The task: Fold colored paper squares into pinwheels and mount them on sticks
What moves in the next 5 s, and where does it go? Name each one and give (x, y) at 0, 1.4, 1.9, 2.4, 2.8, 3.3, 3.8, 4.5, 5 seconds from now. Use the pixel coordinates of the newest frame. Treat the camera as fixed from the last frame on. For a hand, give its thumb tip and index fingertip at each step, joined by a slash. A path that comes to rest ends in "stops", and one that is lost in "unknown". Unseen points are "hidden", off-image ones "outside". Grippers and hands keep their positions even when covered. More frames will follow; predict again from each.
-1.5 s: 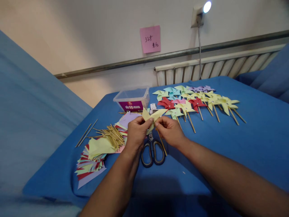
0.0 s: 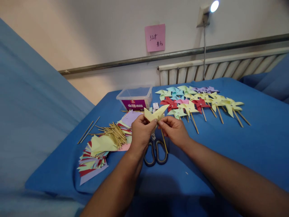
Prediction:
left hand: (158, 120)/(154, 117) (153, 116)/(149, 115) (159, 119)/(153, 117) (159, 119)/(154, 117) (159, 120)/(155, 118) stops
right hand: (158, 122)/(160, 126) (157, 130)/(154, 124) (159, 122)/(161, 127) (159, 122)/(160, 129) (159, 123)/(160, 127) (158, 123)/(161, 127) (157, 124)/(162, 127) (158, 126)/(163, 128) (158, 127)/(163, 130)

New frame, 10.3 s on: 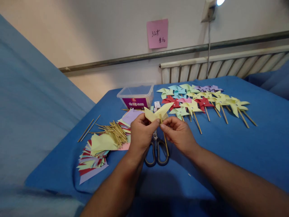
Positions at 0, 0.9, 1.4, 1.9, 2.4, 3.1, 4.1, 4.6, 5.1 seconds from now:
yellow paper pinwheel on a stick: (159, 115) (159, 115) (160, 114) (160, 115) (159, 115) (158, 115) (161, 119) (158, 118) (175, 112)
left hand: (161, 120)/(156, 117) (160, 120)/(156, 117) (161, 119)/(158, 117) (161, 117)/(157, 121) (160, 117)/(156, 120) (160, 116)/(157, 116) (161, 118)/(159, 115) (158, 117)/(157, 114) (180, 111)/(176, 107)
right hand: (159, 125)/(164, 127) (159, 126)/(164, 128) (159, 125)/(164, 128) (158, 126)/(164, 129) (159, 127)/(163, 130) (161, 123)/(163, 126) (159, 124)/(160, 127) (165, 115)/(163, 118) (182, 100)/(178, 104)

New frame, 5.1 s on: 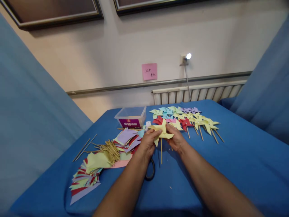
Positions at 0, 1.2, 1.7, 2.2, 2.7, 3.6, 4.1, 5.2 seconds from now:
yellow paper pinwheel on a stick: (162, 133) (163, 138) (162, 137) (155, 132) (154, 132) (154, 131) (154, 132) (158, 134)
left hand: (164, 132)/(162, 128) (165, 136)/(165, 133) (163, 135)/(163, 132) (155, 131)/(155, 130) (154, 131)/(153, 130) (155, 131)/(155, 128) (155, 131)/(155, 128) (160, 133)/(159, 132)

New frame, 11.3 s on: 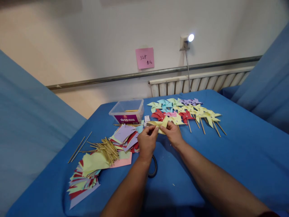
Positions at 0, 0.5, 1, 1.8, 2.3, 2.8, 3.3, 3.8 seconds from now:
yellow paper pinwheel on a stick: (160, 126) (160, 126) (160, 126) (158, 128) (157, 127) (156, 125) (155, 124) (191, 117)
right hand: (159, 127)/(159, 124) (161, 126)/(160, 123) (161, 126)/(160, 123) (167, 120)/(160, 127) (154, 136)/(155, 140) (149, 145)/(155, 144) (156, 142)/(161, 142) (194, 131)/(195, 135)

